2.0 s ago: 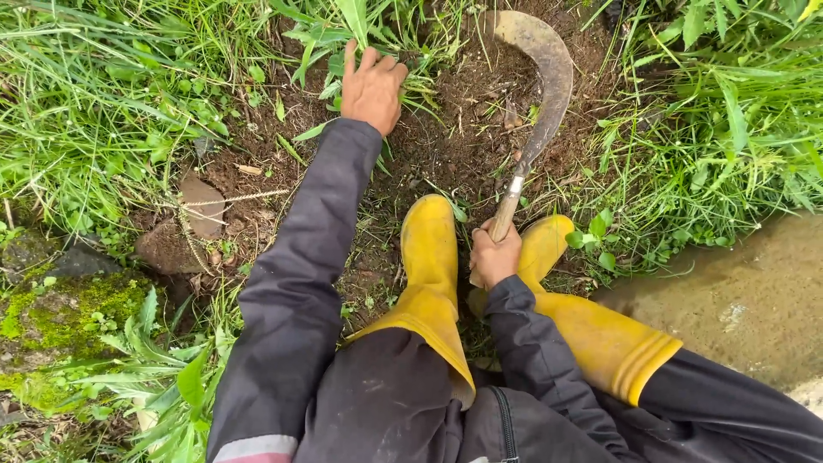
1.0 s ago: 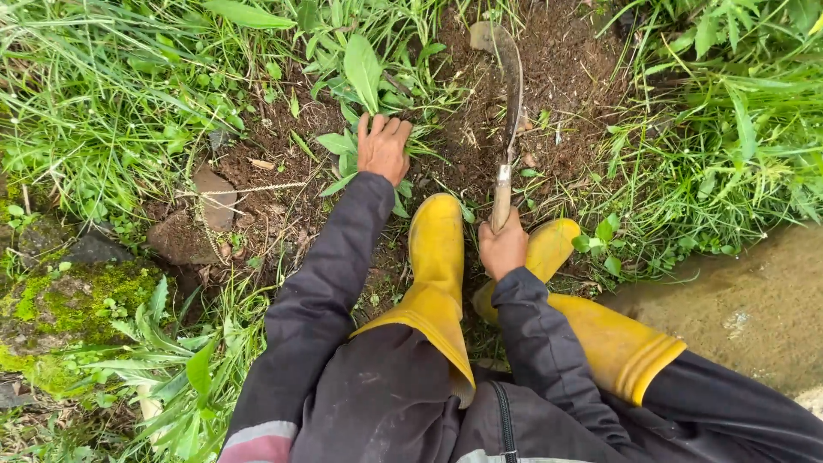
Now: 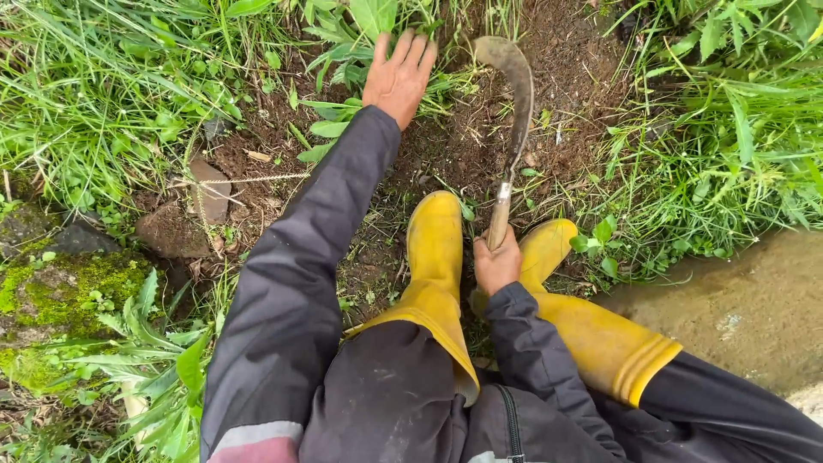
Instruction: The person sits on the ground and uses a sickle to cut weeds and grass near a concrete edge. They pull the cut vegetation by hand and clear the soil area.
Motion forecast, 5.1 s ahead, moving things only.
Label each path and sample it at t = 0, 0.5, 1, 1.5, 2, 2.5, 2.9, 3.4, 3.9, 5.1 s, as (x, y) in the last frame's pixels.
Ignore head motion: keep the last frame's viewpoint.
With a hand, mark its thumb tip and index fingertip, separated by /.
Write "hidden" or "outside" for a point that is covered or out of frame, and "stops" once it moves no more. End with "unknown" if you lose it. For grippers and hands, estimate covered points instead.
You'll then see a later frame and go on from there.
curved sickle with wooden handle: (518, 139) (548, 140) (528, 141) (517, 134) (530, 121) (540, 135) (492, 148) (463, 152) (450, 151) (477, 151)
bunch of leafy green weeds: (363, 41) (343, 66) (321, 73) (308, 73) (310, 72) (304, 116) (279, 151) (236, 232) (152, 330) (164, 381)
left hand: (402, 71)/(433, 42) (413, 95)/(418, 73) (407, 116)/(402, 77) (406, 81)/(373, 28) (400, 101)/(398, 65) (390, 136)/(407, 109) (386, 145)/(388, 125) (336, 176)/(339, 164) (262, 261)/(259, 232) (286, 324)/(252, 301)
right hand: (482, 238)/(489, 233) (487, 235)/(495, 237) (478, 238)/(486, 239) (470, 235)/(476, 237) (473, 222)/(481, 225) (476, 235)/(488, 236) (459, 253)/(462, 251) (444, 259)/(448, 256) (440, 258)/(446, 255) (455, 257)/(462, 256)

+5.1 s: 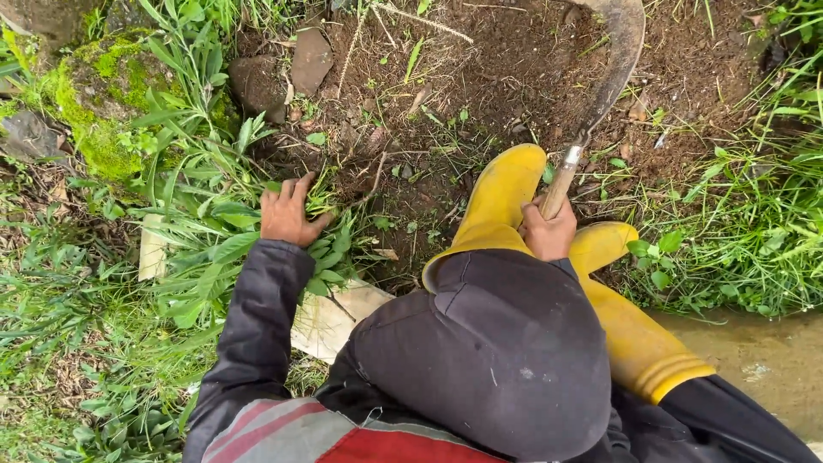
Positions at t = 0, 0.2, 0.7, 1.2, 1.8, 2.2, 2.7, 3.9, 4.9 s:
curved sickle with wooden handle: (601, 105) (602, 104) (598, 104) (648, 116) (687, 144) (715, 168) (734, 202) (758, 249) (756, 330)
bunch of leafy green weeds: (231, 193) (232, 199) (231, 195) (234, 157) stops
left hand: (333, 212)/(309, 177) (341, 222)/(307, 172) (344, 226)/(314, 172) (382, 200)/(379, 151) (551, 137)/(544, 134) (586, 156)/(590, 147) (621, 175)/(608, 173) (633, 200)/(623, 199) (653, 255)/(653, 252)
right hand: (528, 205)/(535, 206) (528, 203)/(535, 205) (530, 203)/(536, 203) (555, 201)/(562, 203) (574, 207)/(580, 210) (587, 214)/(593, 216) (600, 225)/(606, 228) (626, 236)/(632, 239) (632, 295)/(632, 300)

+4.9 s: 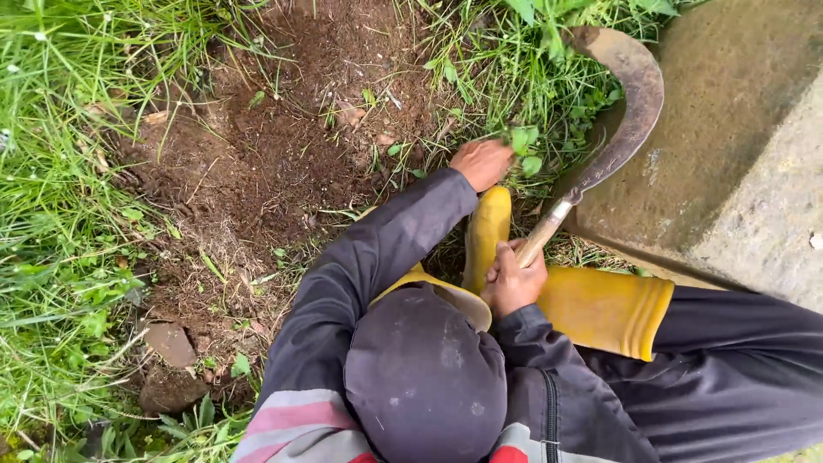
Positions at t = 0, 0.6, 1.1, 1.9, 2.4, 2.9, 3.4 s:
curved sickle with wooden handle: (604, 165) (584, 171) (584, 171) (567, 174) (564, 170) (542, 172) (548, 175)
left hand: (503, 164)/(503, 158) (464, 103)/(489, 84) (471, 71)/(485, 64) (448, 80)/(464, 79) (465, 106)/(469, 88) (459, 110)/(471, 95) (465, 113)/(476, 100)
right hand: (501, 245)/(508, 245) (496, 249)/(504, 254) (500, 246)/(505, 251) (490, 252)/(494, 253) (487, 251)/(492, 250) (476, 255)/(482, 253) (473, 261)/(482, 259)

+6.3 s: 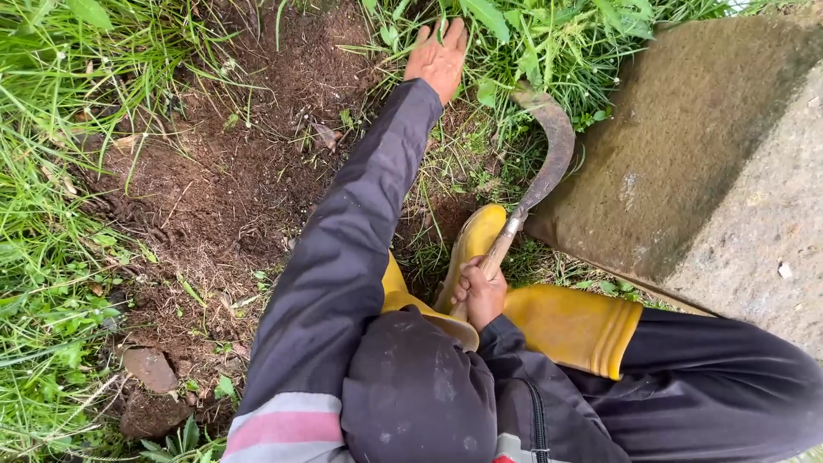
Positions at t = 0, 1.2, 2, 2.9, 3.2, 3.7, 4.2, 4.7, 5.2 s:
curved sickle with wooden handle: (540, 186) (543, 188) (555, 191) (551, 173) (475, 162) (329, 212) (206, 333) (194, 358) (221, 305)
dirt-covered dark gray stone: (477, 66) (477, 66) (466, 93) (367, 139) (293, 187) (254, 266) (185, 362) (159, 420) (160, 404)
left hand: (436, 54)/(462, 32) (460, 131)/(463, 111) (483, 121)/(459, 77) (397, 125)/(391, 87) (336, 161)/(325, 131) (295, 253)/(256, 231) (189, 384)/(177, 366) outside/(167, 443) (147, 390)/(154, 374)
right hand: (464, 269)/(470, 270) (463, 267)/(469, 264) (468, 267)/(476, 271) (449, 275)/(460, 278) (412, 282)/(419, 277) (362, 325)/(366, 317) (297, 357)/(297, 344) (285, 372)/(282, 358) (315, 343)/(320, 327)

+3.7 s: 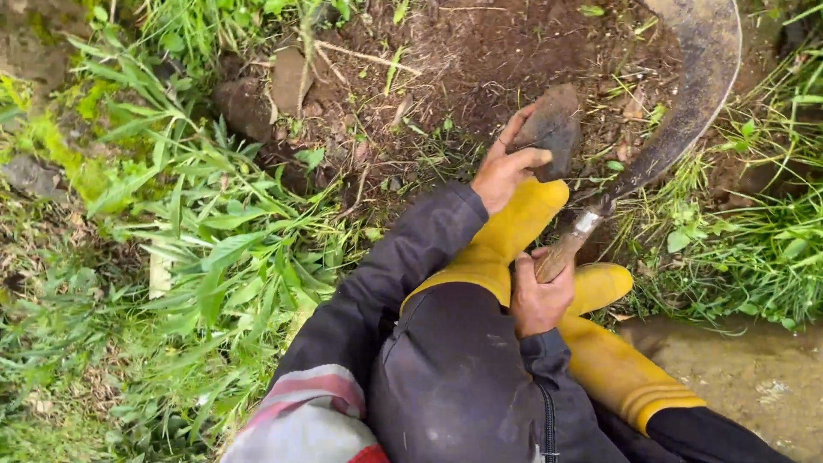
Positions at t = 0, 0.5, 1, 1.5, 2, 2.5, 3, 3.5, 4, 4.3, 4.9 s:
curved sickle with wooden handle: (646, 167) (438, 125) (397, 128) (472, 122) (680, 184) outside (812, 362) (763, 351) (779, 366) (774, 363) (746, 321)
dirt-covered dark gray stone: (549, 131) (391, 116) (265, 124) (262, 110) stops
left hand: (552, 156)/(537, 108) (374, 138)/(355, 113) (251, 150)/(251, 147) (338, 103)/(350, 99) (616, 88)/(624, 104) (718, 216)/(730, 207) (685, 204)/(708, 192) outside (695, 239)/(710, 260) (736, 226)/(783, 254) (808, 186)/(811, 199)
right hand: (528, 255)/(538, 255) (466, 219)/(481, 212) (437, 216)/(452, 206) (484, 226)/(503, 220) (579, 263)/(592, 268) (674, 307)/(678, 311) (682, 318)/(682, 317) (647, 311)/(652, 319) (670, 316)/(667, 323) (669, 314)/(666, 320) (665, 264)/(663, 266)

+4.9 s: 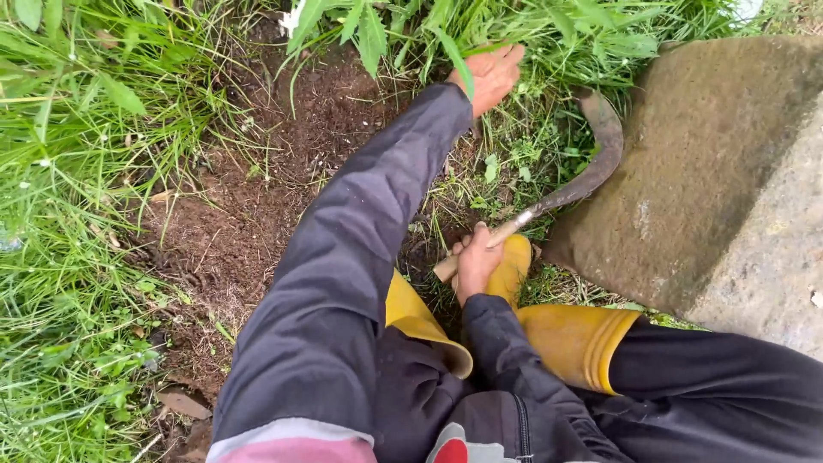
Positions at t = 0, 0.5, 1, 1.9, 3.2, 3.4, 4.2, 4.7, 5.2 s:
curved sickle with wooden handle: (566, 194) (558, 183) (545, 188) (567, 189) (563, 178) (555, 192) (549, 198) (549, 193) (545, 191)
left hand: (489, 58)/(511, 47) (491, 61)/(505, 59) (460, 93)/(498, 79) (461, 84)/(492, 76) (454, 105)/(484, 83) (459, 99)/(485, 76) (452, 85)/(473, 68) (462, 77)/(474, 75) (458, 75)/(469, 74)
right hand: (479, 225)/(479, 228) (468, 224)/(471, 226) (461, 222)/(462, 223) (495, 251)/(500, 258) (479, 236)/(483, 237) (479, 245)/(481, 248) (468, 253)/(476, 252) stops

